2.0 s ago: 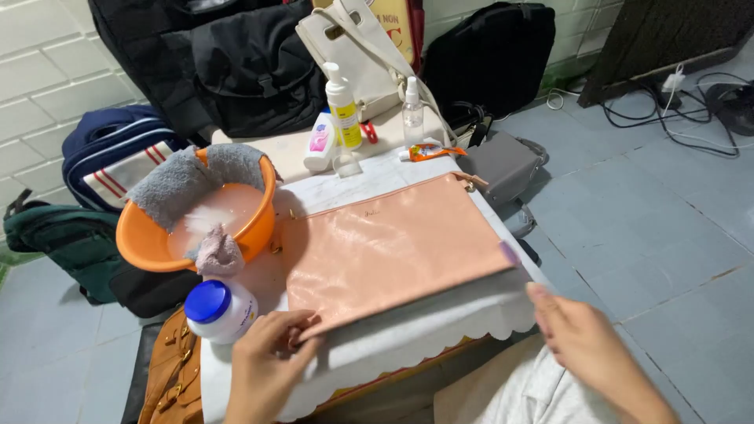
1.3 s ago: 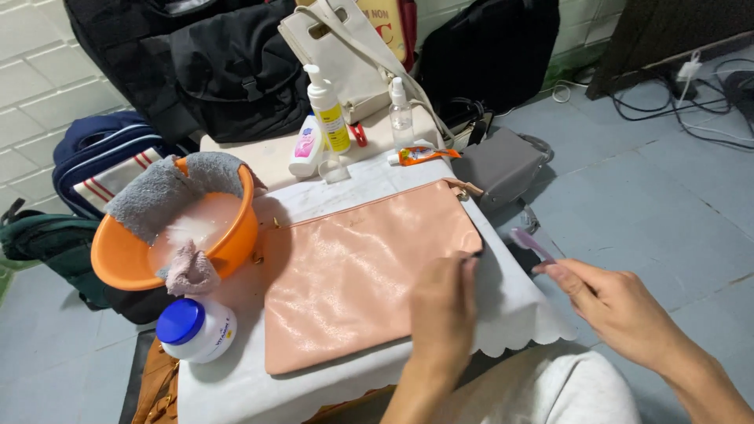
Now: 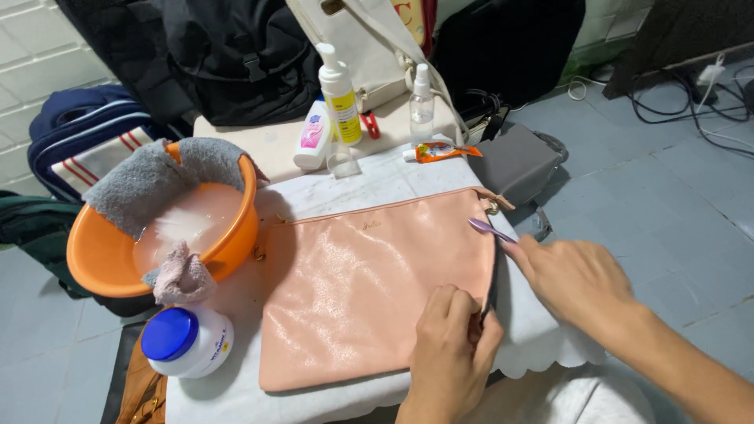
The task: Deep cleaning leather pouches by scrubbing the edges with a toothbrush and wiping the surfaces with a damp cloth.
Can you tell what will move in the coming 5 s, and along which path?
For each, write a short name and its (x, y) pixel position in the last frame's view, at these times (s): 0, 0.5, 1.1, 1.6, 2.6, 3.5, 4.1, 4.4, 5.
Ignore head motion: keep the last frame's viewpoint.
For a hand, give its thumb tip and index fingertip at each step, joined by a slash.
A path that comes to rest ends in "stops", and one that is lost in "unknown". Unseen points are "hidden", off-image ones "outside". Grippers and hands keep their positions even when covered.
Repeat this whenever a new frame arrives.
peach leather pouch: (375, 289) (385, 290) (387, 291) (388, 288) (391, 285) (391, 289) stops
purple toothbrush: (507, 239) (510, 217) (551, 298) (524, 254) (508, 295) (472, 202) (391, 221) (400, 223) (295, 272)
left hand: (489, 317)/(479, 325) (516, 340)/(513, 330) (529, 339)/(514, 338) (519, 338)/(511, 337) (521, 345)/(514, 342) (521, 342)/(506, 344) (509, 342)/(502, 343) (505, 348)/(498, 339) (511, 347)/(506, 354)
right hand: (511, 248)/(541, 259) (517, 223)/(538, 231) (573, 301)/(584, 336) (540, 259)/(540, 280) (522, 295)/(558, 323) (480, 205)/(506, 232) (400, 226)/(413, 242) (417, 224)/(418, 223) (312, 268)/(335, 279)

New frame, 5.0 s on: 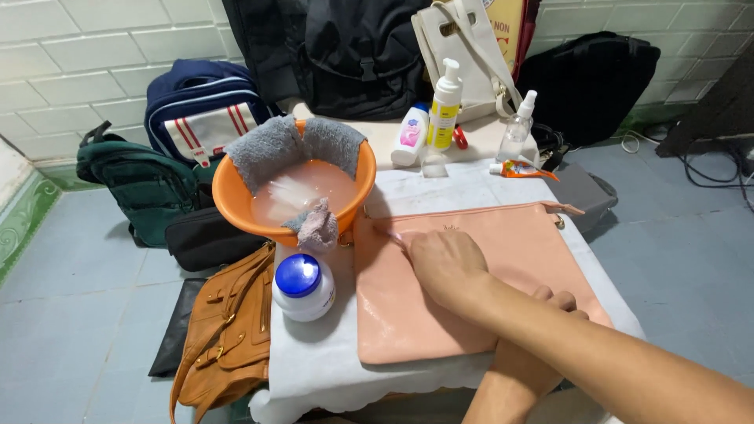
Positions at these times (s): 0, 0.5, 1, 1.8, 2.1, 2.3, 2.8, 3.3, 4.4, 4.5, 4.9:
purple toothbrush: (401, 243) (463, 289) (517, 228) (544, 287) (454, 329) (481, 218) (502, 201) stops
small pink cloth: (317, 226) (317, 226) (317, 226) (317, 226) (317, 226) (317, 226) (317, 226) (342, 174) (301, 132) (297, 138) (308, 152)
left hand: (593, 346)/(585, 352) (594, 342)/(586, 330) (429, 367)/(375, 311) (418, 366)/(376, 330) (419, 367)/(377, 330) (420, 367)/(377, 330) (430, 364)/(381, 328) (429, 361)/(380, 328) stops
right hand: (411, 243)/(426, 259) (474, 294)/(508, 304) (537, 236)/(522, 234) (575, 317)/(576, 314) (478, 354)/(465, 326) (492, 222)/(510, 233) (412, 194)/(407, 174) (348, 143)/(335, 141) (279, 116)/(295, 153) (274, 113)/(290, 144) (288, 170)/(285, 157)

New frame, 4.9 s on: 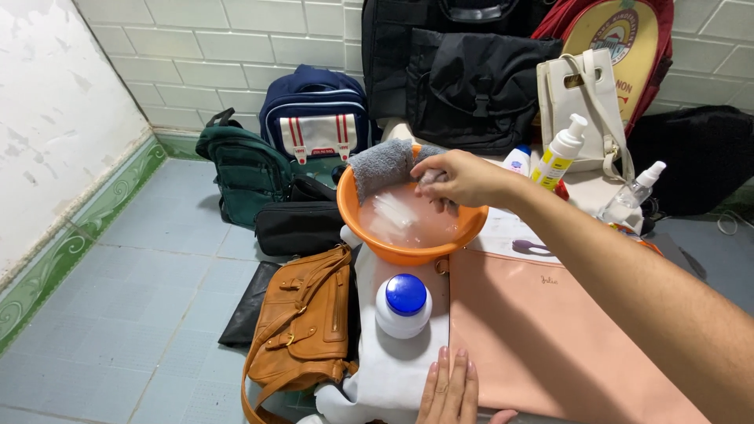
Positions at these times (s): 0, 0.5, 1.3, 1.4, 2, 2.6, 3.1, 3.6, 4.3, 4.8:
small pink cloth: (434, 180) (432, 174) (413, 137) (410, 137) (414, 135) (538, 300) (552, 319) (577, 348) (578, 349) (533, 350)
left hand: (517, 407)/(470, 364) (519, 405)/(472, 361) (516, 405)/(471, 363) (517, 405)/(473, 364) (518, 412)/(472, 365) (544, 360)/(483, 297) (546, 340)/(564, 294) (545, 352)/(555, 330) (587, 297)/(590, 284) (521, 393)/(493, 348)
right hand: (421, 196)/(414, 181) (407, 152)/(403, 168) (401, 118)/(410, 157) (402, 121)/(412, 160) (390, 136)/(396, 137) (546, 287)/(510, 259) (622, 348)/(589, 293) (651, 342)/(638, 322) (604, 323)/(597, 311) outside/(530, 357)

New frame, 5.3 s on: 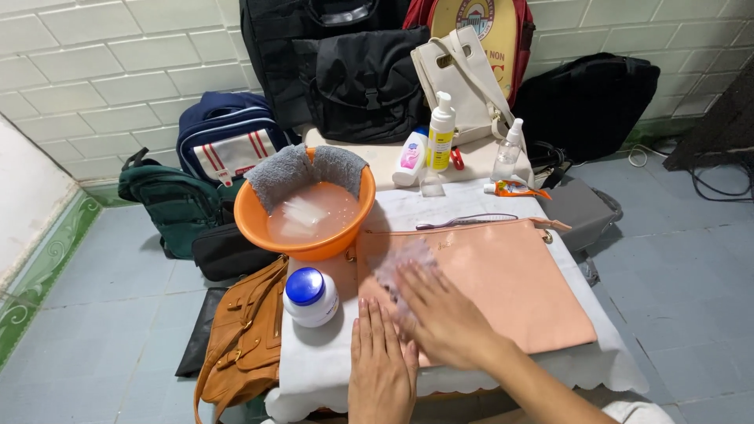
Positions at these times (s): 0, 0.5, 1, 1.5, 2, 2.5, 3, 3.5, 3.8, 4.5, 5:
small pink cloth: (408, 277) (473, 267) (402, 294) (493, 254) (409, 302) (473, 252) (403, 305) (500, 260) (436, 268) (385, 264) (387, 317)
left hand: (415, 347)/(384, 312) (412, 352)/(384, 312) (414, 351)/(384, 314) (408, 349)/(383, 312) (406, 356)/(383, 313) (409, 350)/(382, 312) (408, 353)/(382, 316) (409, 353)/(381, 316) (409, 350)/(383, 315) (397, 379)/(373, 352) (379, 378)/(333, 357)
right hand: (396, 313)/(398, 270) (457, 307)/(471, 258) (406, 338)/(399, 295) (471, 286)/(491, 244) (411, 349)/(404, 303) (444, 284)/(467, 240) (401, 351)/(399, 302) (473, 294)/(498, 251) (412, 307)/(424, 259) (353, 297)/(371, 295) (359, 378)/(352, 327)

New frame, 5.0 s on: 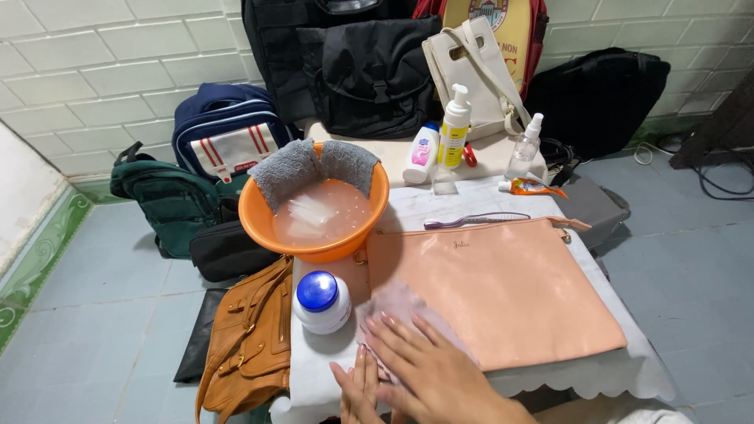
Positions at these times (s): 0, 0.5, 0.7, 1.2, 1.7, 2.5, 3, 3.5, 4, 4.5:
small pink cloth: (406, 324) (405, 322) (402, 264) (410, 329) (405, 260) (462, 292) (412, 316) (511, 255) (428, 326) (501, 273)
left hand: (392, 385)/(346, 364) (371, 367)/(367, 361) (380, 366)/(375, 360) (388, 358)/(373, 353) (379, 359)/(378, 352) (376, 351)/(371, 355) (382, 345)/(377, 352) (384, 349)/(377, 357) (382, 351)/(374, 359) (379, 353)/(373, 360)
right hand: (379, 389)/(368, 334) (390, 379)/(383, 329) (377, 295)/(385, 279) (397, 380)/(377, 346) (372, 286)/(391, 279) (435, 334)/(428, 287) (402, 348)/(415, 305) (472, 282)/(488, 242) (414, 373)/(396, 340) (465, 317)/(461, 262)

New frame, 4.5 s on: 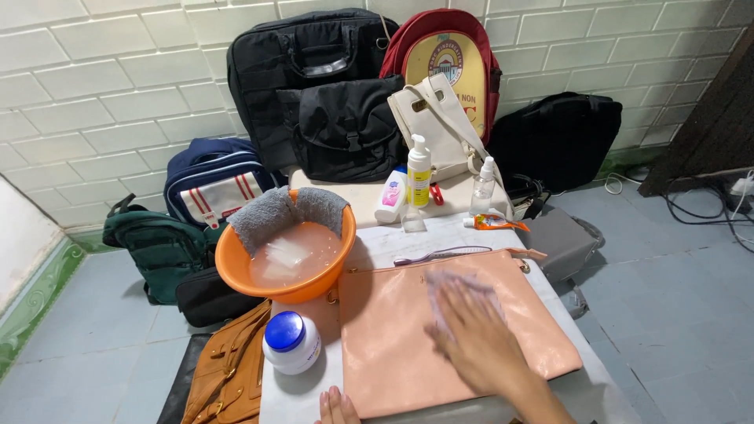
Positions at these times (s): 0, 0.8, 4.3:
small pink cloth: (463, 302) (471, 355) (377, 298)
right hand: (433, 346)/(425, 292) (444, 391)/(447, 346) (343, 320)/(356, 289)

